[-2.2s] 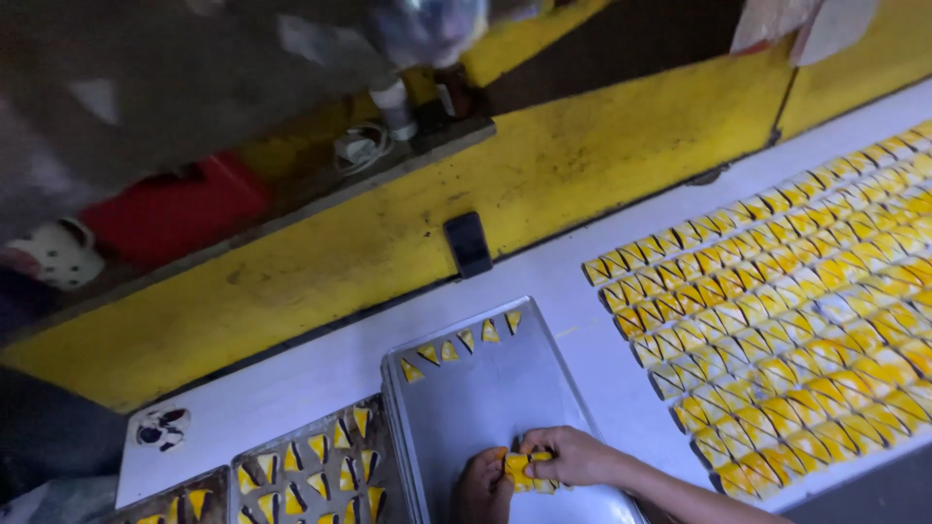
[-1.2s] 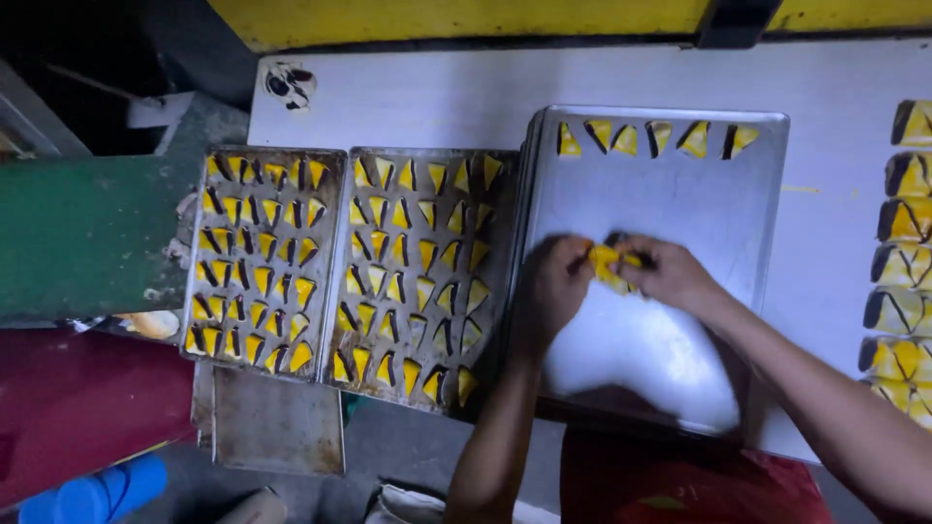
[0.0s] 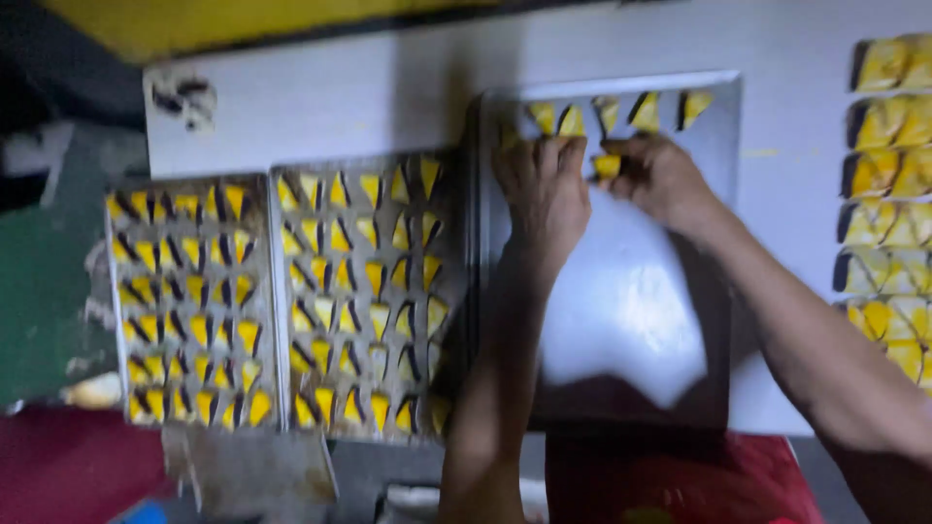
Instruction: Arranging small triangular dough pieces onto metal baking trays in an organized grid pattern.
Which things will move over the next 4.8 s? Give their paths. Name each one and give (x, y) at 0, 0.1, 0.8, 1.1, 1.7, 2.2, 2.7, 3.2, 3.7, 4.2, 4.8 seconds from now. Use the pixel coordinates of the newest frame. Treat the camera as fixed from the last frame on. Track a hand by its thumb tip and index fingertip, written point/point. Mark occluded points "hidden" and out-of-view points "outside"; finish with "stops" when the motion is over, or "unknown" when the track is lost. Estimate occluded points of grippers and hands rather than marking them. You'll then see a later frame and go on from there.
shiny metal baking tray: (612, 255) (612, 255) (612, 255) (616, 255) (662, 261) (654, 256) (661, 264) stops
bunch of yellow dough triangles: (604, 166) (614, 179) (624, 183) (644, 181) stops
bunch of yellow dough triangles: (896, 64) (896, 64) (896, 64) (896, 64) (896, 64) (896, 64) (896, 64) (893, 74) (837, 88) (740, 248) (615, 237)
left hand: (575, 175)/(580, 143) (608, 181)/(619, 155) (660, 184)/(654, 145) (480, 100)/(461, 90) (531, 126)/(480, 84) (544, 318)/(532, 331) (564, 308)/(520, 282) (922, 86)/outside (875, 111)/(861, 75) (774, 261)/(758, 233) (587, 260)/(591, 233)
right hand: (606, 186)/(597, 155) (617, 191)/(612, 139) (705, 172)/(704, 158) (733, 298)/(748, 263) (761, 304)/(783, 301) (744, 315)/(793, 285) (810, 331)/(816, 287) outside outside (771, 276)/(760, 242) (600, 266)/(598, 230)

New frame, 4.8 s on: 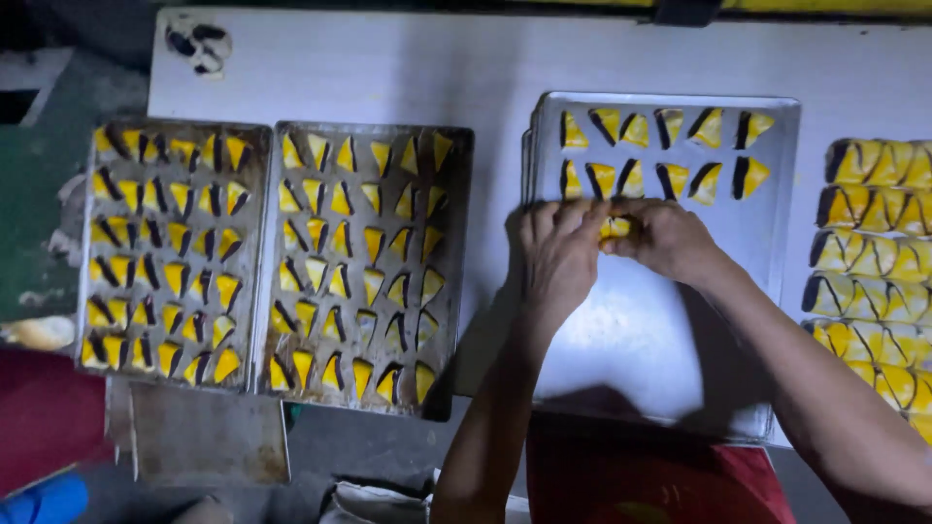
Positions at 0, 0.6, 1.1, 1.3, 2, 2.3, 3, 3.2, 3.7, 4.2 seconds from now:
bunch of yellow dough triangles: (617, 227) (669, 236) (710, 223) (709, 225) (652, 230) stops
bunch of yellow dough triangles: (881, 163) (881, 163) (881, 163) (881, 163) outside (889, 166) (818, 280) (632, 298) (623, 281) (666, 286)
left hand: (595, 236)/(605, 208) (669, 243)/(681, 211) (713, 234)/(722, 211) (719, 232)/(730, 214) outside (898, 165)/outside (829, 298)/(817, 257) (622, 310)/(623, 297) (601, 294)/(609, 278) (664, 298)/(675, 278)
right hand: (606, 246)/(607, 212) (659, 249)/(672, 206) (730, 234)/(739, 193) (761, 234)/(769, 218) outside outside (834, 308)/(823, 266) (636, 315)/(634, 287) (625, 302)/(629, 270) (671, 315)/(669, 262)

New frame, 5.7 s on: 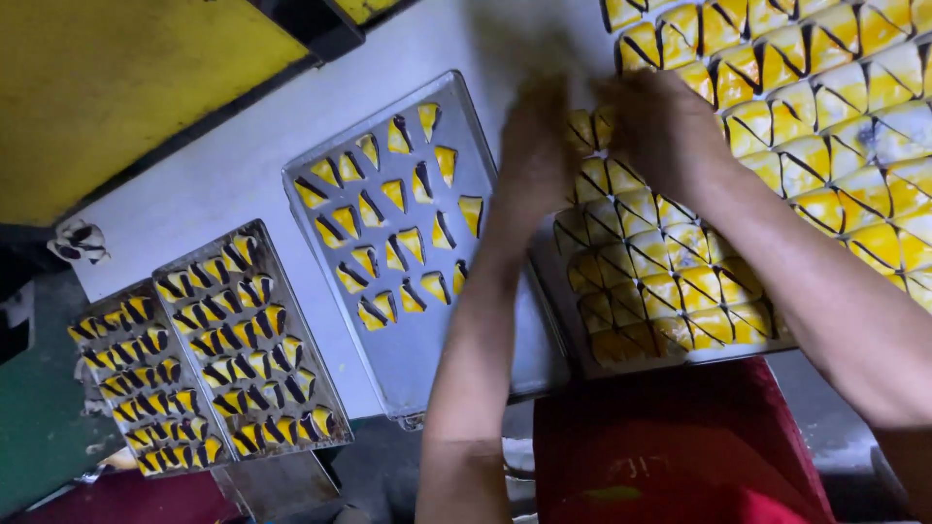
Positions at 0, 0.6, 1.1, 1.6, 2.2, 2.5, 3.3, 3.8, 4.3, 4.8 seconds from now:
bunch of yellow dough triangles: (590, 131) (551, 190) (397, 338) (436, 324) (481, 331) (486, 320) (435, 333) stops
bunch of yellow dough triangles: (609, 178) (609, 178) (609, 178) (609, 178) (609, 178) (609, 178) (644, 167) (569, 189) (473, 373) (399, 406)
left hand: (554, 144)/(567, 75) (485, 231)/(480, 206) (349, 378)/(338, 370) (407, 362)/(387, 350) (439, 353)/(430, 334) (456, 350)/(447, 336) (623, 177)/(626, 159) (540, 202)/(552, 160) (445, 390)/(439, 359) (392, 417)/(373, 401)
right hand: (617, 138)/(596, 91) (520, 242)/(507, 188) (372, 378)/(369, 352) (410, 361)/(402, 331) (460, 356)/(456, 317) (482, 346)/(474, 312) (657, 159)/(646, 137) (595, 190)/(581, 167) (478, 392)/(472, 363) (412, 414)/(409, 382)

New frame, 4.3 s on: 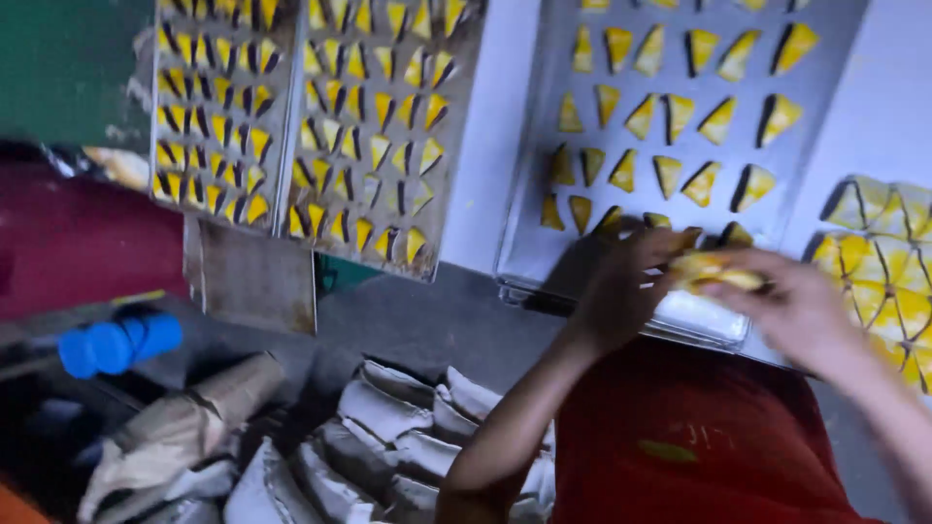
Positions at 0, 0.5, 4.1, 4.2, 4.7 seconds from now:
shiny metal baking tray: (670, 146) (670, 146) (393, 502) outside outside
bunch of yellow dough triangles: (714, 272) (552, 271) outside stops
left hand: (683, 271)/(693, 236) (545, 275)/(548, 246) outside outside outside
right hand: (712, 294)/(709, 263) (557, 285)/(565, 254) (546, 479)/(509, 451) (504, 505)/(474, 480) outside

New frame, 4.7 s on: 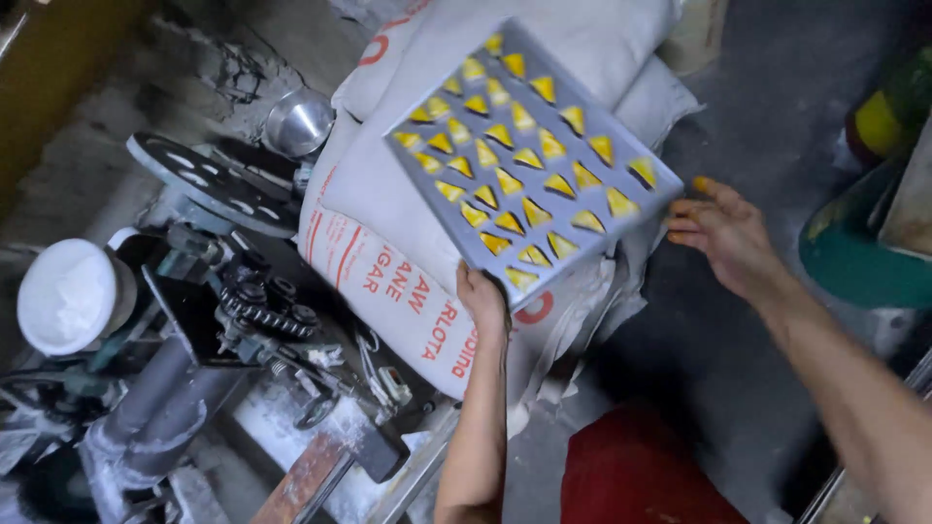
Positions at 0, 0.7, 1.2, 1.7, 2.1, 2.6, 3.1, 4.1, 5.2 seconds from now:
shiny metal baking tray: (527, 163) (625, 73) hidden hidden hidden hidden hidden hidden hidden
left hand: (474, 274)/(479, 260) (704, 257)/(701, 218) (647, 478)/(662, 485) outside outside outside outside outside outside
right hand: (694, 223)/(697, 191) outside outside outside outside outside outside outside outside

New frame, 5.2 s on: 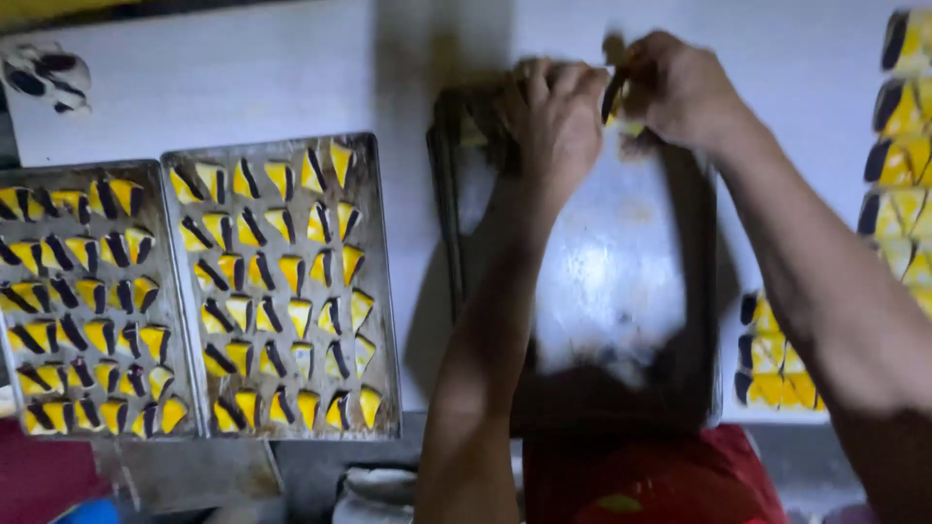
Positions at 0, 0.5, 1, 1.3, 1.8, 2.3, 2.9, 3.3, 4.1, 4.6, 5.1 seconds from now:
bunch of pale yellow dough triangles: (616, 99) (661, 109) (578, 118) stops
bunch of yellow dough triangles: (760, 310) (760, 310) (760, 310) (837, 307) (776, 309) (640, 250) (536, 173) (579, 170) (668, 164) (570, 164) (570, 164)
left hand: (602, 109)/(611, 78) (654, 110)/(652, 62) (823, 258)/(838, 231) (856, 330)/(857, 299) (806, 336)/(800, 318) (624, 272)/(617, 250) (503, 184)/(503, 168) (550, 180)/(550, 152) (672, 183)/(685, 134) (831, 345)/(858, 309) (823, 388)/(834, 338)
right hand: (632, 111)/(634, 72) (690, 99)/(676, 88) outside/(927, 300) (889, 316)/(889, 294) (838, 343)/(831, 305) (654, 277)/(649, 245) (528, 192)/(528, 159) (582, 185)/(582, 154) (706, 166)/(700, 128) (924, 354)/(914, 334) (876, 379)/(867, 349)

